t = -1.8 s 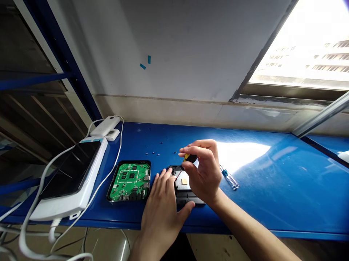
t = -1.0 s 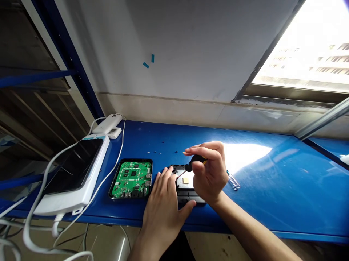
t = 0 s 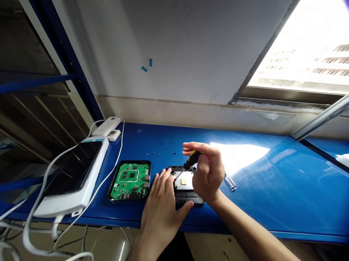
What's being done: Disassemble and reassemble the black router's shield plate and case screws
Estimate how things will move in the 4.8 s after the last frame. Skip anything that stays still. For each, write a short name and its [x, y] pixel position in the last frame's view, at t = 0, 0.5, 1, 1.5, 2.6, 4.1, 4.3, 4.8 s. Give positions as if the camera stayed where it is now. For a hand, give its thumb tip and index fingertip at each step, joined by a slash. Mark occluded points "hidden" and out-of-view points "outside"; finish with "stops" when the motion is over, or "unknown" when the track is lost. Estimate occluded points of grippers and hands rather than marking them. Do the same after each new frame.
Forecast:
black and yellow screwdriver: [188, 164] [189, 163] [191, 155] [193, 156] [197, 150] [189, 147] stops
right hand: [202, 154]/[193, 149] [206, 153]/[193, 145] [197, 144]/[198, 133] [201, 144]/[200, 134] [206, 144]/[209, 134] [199, 144]/[199, 135] [198, 144]/[198, 135] [197, 142]/[197, 134]

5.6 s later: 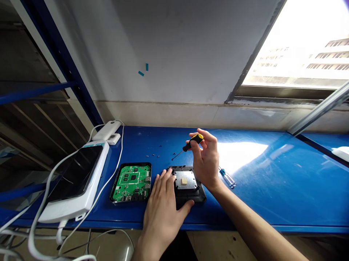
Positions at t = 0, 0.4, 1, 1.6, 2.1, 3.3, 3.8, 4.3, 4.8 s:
black and yellow screwdriver: [187, 147] [185, 149] [185, 151] [187, 149] [188, 150] [195, 152] [198, 158] stops
metal shield plate with yellow pad: [185, 180] [185, 180] [185, 180] [185, 180] [185, 180] [185, 180] [190, 179] [191, 180] [193, 180]
small black screw: [172, 159] hidden hidden hidden hidden [168, 167] stops
left hand: [185, 198]/[176, 176] [185, 198]/[175, 176] [185, 199]/[176, 176] [193, 198]/[186, 180] [193, 199]/[188, 184] [188, 199]/[188, 195] [187, 198]/[189, 195] [184, 197]/[188, 196] [185, 195]/[182, 184]
right hand: [193, 142]/[196, 132] [187, 143]/[190, 136] [189, 145]/[190, 136] [190, 144]/[191, 136] [190, 144]/[190, 137] [192, 149]/[193, 147] [189, 181]/[186, 165] [195, 187]/[185, 167] [193, 190]/[190, 164]

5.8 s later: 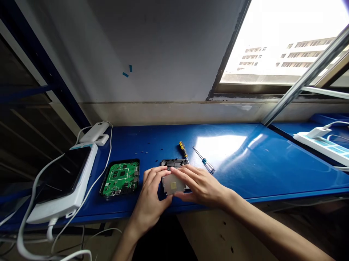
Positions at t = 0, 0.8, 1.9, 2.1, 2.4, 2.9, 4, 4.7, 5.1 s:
metal shield plate with yellow pad: [174, 183] [174, 184] [172, 185] [169, 186] [168, 187] [164, 187] [176, 190] [179, 188] [174, 191]
left hand: [173, 192]/[171, 174] [168, 190]/[170, 175] [170, 191]/[169, 175] [173, 192]/[168, 176] [174, 194]/[167, 176] [173, 197]/[164, 173] [179, 205]/[171, 179] [177, 202]/[172, 179] [175, 200]/[173, 179]
right hand: [176, 194]/[171, 167] [179, 194]/[178, 172] [175, 200]/[173, 174] [170, 199]/[166, 175] [167, 206]/[162, 175] [162, 202]/[159, 173] [184, 205]/[180, 177] [184, 200]/[180, 176] [176, 203]/[171, 178]

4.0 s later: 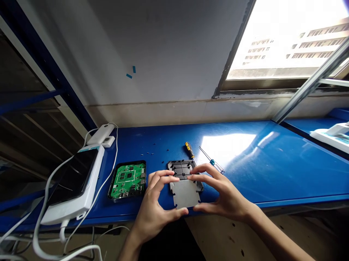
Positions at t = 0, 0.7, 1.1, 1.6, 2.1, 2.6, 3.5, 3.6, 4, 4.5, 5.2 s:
metal shield plate with yellow pad: [185, 194] [187, 191] [182, 194] [177, 192] [177, 192] [179, 195] [186, 195] [184, 194] [185, 191] [185, 174] [184, 174]
left hand: [189, 209]/[179, 182] [186, 205]/[180, 182] [184, 204]/[181, 182] [186, 204]/[179, 180] [185, 205]/[177, 179] [188, 210]/[178, 182] [186, 207]/[182, 185] [185, 204]/[181, 183] [183, 197]/[184, 180] [184, 179]/[184, 167] [183, 179]/[181, 165]
right hand: [194, 209]/[189, 180] [194, 205]/[188, 179] [186, 207]/[179, 181] [181, 217]/[175, 175] [170, 207]/[168, 181] [186, 207]/[182, 181] [194, 209]/[189, 181] [192, 208]/[188, 180] [193, 203]/[187, 178] [207, 166]/[206, 158] [204, 166]/[202, 158]

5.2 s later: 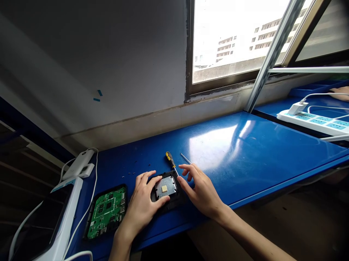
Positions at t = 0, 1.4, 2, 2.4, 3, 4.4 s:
black and yellow screwdriver: [172, 162] [169, 157] [176, 143] [162, 153] [169, 154] [172, 157]
metal shield plate with yellow pad: [165, 188] [157, 193] stops
small black screw: hidden [144, 180] [144, 180] [144, 180] [162, 178] [168, 183]
left hand: [165, 194]/[163, 179] [162, 202]/[156, 189] [162, 204]/[161, 195] [161, 205]/[161, 200] [162, 204]/[161, 200] [166, 201]/[160, 193]
right hand: [180, 176]/[178, 168] [166, 155]/[169, 149] [175, 142]/[179, 127] [164, 148]/[168, 138] [170, 144]/[171, 136] [173, 147]/[171, 140]

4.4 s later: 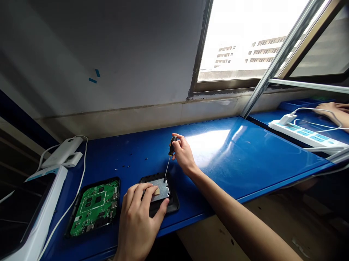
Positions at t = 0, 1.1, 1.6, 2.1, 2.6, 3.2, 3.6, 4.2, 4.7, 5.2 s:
black and yellow screwdriver: [171, 152] [172, 151] [172, 151] [172, 151] [172, 151] [173, 150] [174, 150] [171, 151] [160, 155] [165, 155]
left hand: [164, 197]/[158, 188] [163, 198]/[158, 189] [163, 198]/[158, 189] [163, 199]/[158, 189] [170, 202]/[162, 183] [169, 199]/[164, 180] [169, 198]/[163, 180] [168, 198]/[164, 181] [166, 199]/[162, 182] [171, 207]/[162, 182]
right hand: [173, 142]/[171, 135] [175, 141]/[172, 134] [175, 141]/[173, 133] [175, 141]/[172, 134] [175, 140]/[172, 133] [176, 140]/[173, 132] [177, 140]/[174, 133] [173, 145]/[172, 133] [157, 156]/[154, 142] [156, 155]/[164, 145]

